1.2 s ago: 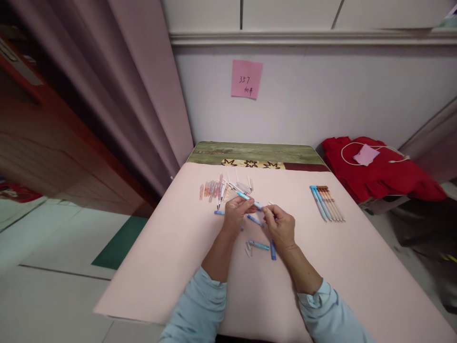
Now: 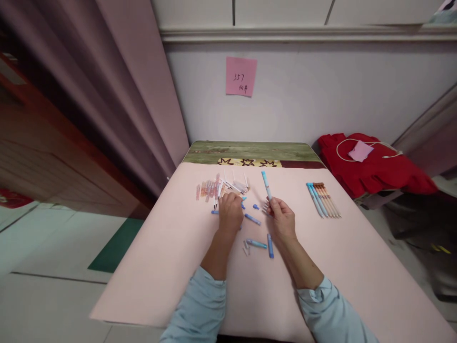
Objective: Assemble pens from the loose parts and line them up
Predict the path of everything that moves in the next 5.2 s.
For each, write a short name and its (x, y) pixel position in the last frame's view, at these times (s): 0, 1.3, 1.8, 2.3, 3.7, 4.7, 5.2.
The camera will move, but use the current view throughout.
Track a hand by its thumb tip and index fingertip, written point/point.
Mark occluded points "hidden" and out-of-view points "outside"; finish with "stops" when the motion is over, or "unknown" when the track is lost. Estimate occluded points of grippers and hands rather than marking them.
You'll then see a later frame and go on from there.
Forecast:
light blue pen: (268, 189) (263, 189) (249, 198) (248, 198) (246, 201) stops
turquoise pen clicker cap: hidden (243, 198) (234, 190) (232, 189) (232, 190) (232, 188) (231, 186)
left hand: (239, 203)/(244, 204) (240, 197)/(237, 193) (233, 191)/(230, 189) (232, 190)/(229, 188) (232, 191)/(229, 188) (242, 195)/(232, 186) (243, 195)/(230, 183)
right hand: (273, 200)/(267, 199) (269, 201)/(266, 200) (263, 206)/(261, 204) (263, 206)/(261, 205) (257, 210)/(256, 209) (252, 213)/(252, 211) (253, 213)/(252, 211)

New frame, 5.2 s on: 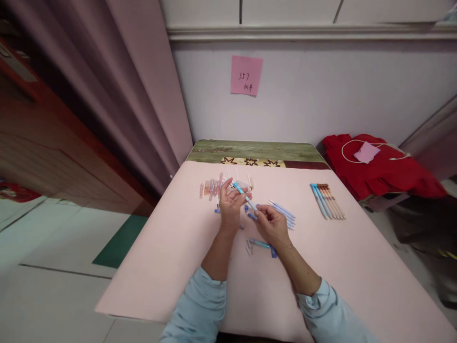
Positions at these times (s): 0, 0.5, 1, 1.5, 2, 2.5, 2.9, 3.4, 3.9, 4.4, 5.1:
light blue pen: (247, 199) (248, 200) (247, 199) (247, 200) (248, 200) (244, 204) (244, 203) (267, 189) (315, 190) (311, 193) (313, 193)
turquoise pen clicker cap: (235, 185) (236, 185) (236, 185) (236, 185) (239, 186) (235, 193) (235, 193) (261, 173) (310, 176) (307, 183) (309, 183)
left hand: (246, 194)/(233, 182) (248, 194)/(236, 183) (248, 194)/(235, 181) (250, 195)/(236, 182) (243, 190)/(240, 187) (234, 188)/(237, 190) (234, 187)/(237, 189) (217, 187)/(226, 189) (222, 187)/(227, 188) stops
right hand: (256, 212)/(255, 210) (256, 212)/(254, 212) (255, 212)/(254, 211) (254, 213)/(254, 211) (255, 213)/(255, 212) (254, 215)/(254, 214) (254, 216)/(254, 214) (273, 204)/(273, 203) (319, 202)/(319, 202) (318, 204)/(318, 206) (318, 205)/(321, 206)

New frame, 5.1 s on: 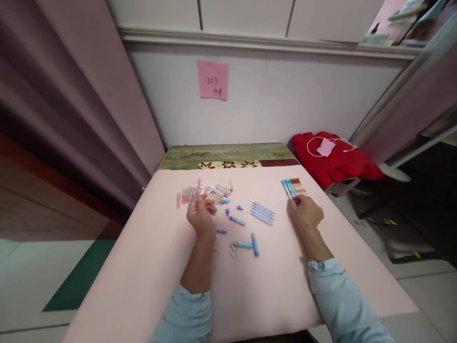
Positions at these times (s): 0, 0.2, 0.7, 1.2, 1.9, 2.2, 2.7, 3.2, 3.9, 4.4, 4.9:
blue and turquoise pen barrel: (243, 245) (243, 245) (243, 245) (243, 245) (242, 248) (247, 222) (250, 220) (181, 199) (201, 199) (225, 200) (240, 208)
left hand: (201, 197)/(205, 198) (201, 197)/(206, 198) (183, 199)/(188, 199) (173, 202)/(177, 201) (183, 198)/(187, 200) (232, 208)/(231, 210) (250, 223)/(251, 222) (186, 197)/(186, 198) (206, 197)/(205, 199) (232, 202)/(230, 203) (248, 210)/(245, 210)
right hand: (292, 201)/(294, 201) (294, 201)/(295, 202) (265, 208)/(265, 211) (260, 222)/(261, 223) (247, 250)/(247, 248) (250, 227)/(251, 226) (253, 221)/(252, 219) (248, 232)/(246, 233) (245, 240)/(244, 241) (254, 223)/(252, 224) (257, 218)/(257, 220)

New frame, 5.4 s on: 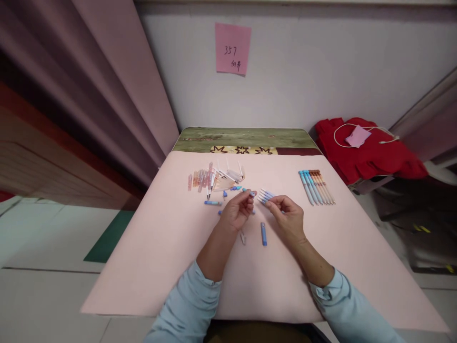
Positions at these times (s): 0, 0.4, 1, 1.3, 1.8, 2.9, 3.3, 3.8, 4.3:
blue and turquoise pen barrel: (251, 193) (238, 188) (239, 187) (227, 183) (222, 181) (231, 184) (245, 190) (247, 191) (251, 193)
left hand: (250, 192)/(249, 192) (235, 186)/(235, 187) (236, 186)/(236, 186) (224, 183)/(224, 182) (219, 182)/(219, 180) (228, 184)/(229, 183) (243, 188)/(243, 187) (252, 193)/(250, 190) (255, 195)/(253, 193)
right hand: (267, 203)/(270, 204) (259, 198)/(259, 197) (253, 199)/(251, 199) (252, 214)/(249, 214) (246, 230)/(243, 232) (249, 214)/(248, 216) (257, 199)/(260, 198) stops

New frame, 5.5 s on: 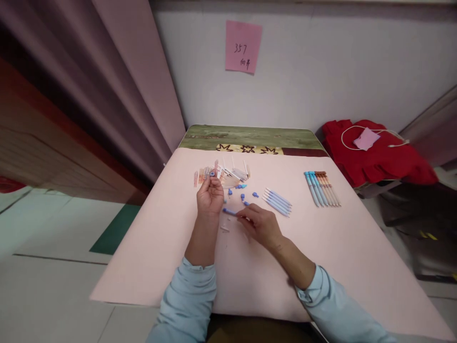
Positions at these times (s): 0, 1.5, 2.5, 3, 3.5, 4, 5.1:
blue and turquoise pen barrel: (213, 174) (242, 182) (253, 190) (246, 186) (259, 195) (258, 199) (251, 208)
left hand: (209, 178)/(209, 171) (239, 185)/(243, 178) (250, 189)/(251, 187) (243, 185)/(244, 184) (256, 191)/(255, 190) (240, 178)/(242, 183) (237, 181)/(236, 182)
right hand: (241, 217)/(237, 216) (264, 193)/(265, 190) (265, 196)/(263, 196) (263, 205)/(260, 206) (259, 198)/(259, 190) (262, 199)/(261, 198) (247, 210)/(250, 210)

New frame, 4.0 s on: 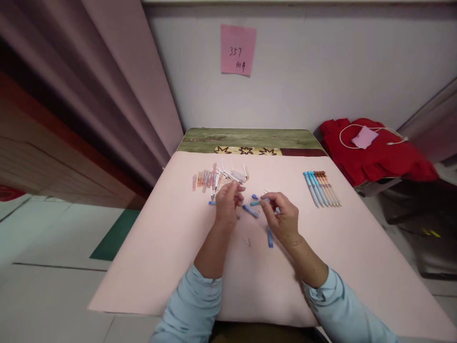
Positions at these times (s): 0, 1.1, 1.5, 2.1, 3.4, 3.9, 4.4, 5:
blue and turquoise pen barrel: (257, 202) (250, 211) (262, 202) (259, 196) (260, 197) (230, 184) (232, 185) (236, 193)
turquoise pen clicker cap: hidden (242, 188) (247, 189) (255, 189) (261, 195) (227, 180) (231, 182) hidden
left hand: (238, 181)/(240, 186) (236, 185)/(235, 185) (248, 188)/(245, 188) (261, 194)/(256, 192) (264, 199)/(260, 192) (234, 181)/(226, 181) (239, 183)/(230, 182) (241, 195)/(239, 193)
right hand: (261, 202)/(260, 201) (246, 214)/(249, 213) (257, 203)/(258, 200) (261, 196)/(259, 197) (261, 197)/(257, 196) (261, 195)/(251, 203) (250, 221)/(245, 224) (251, 223)/(247, 223)

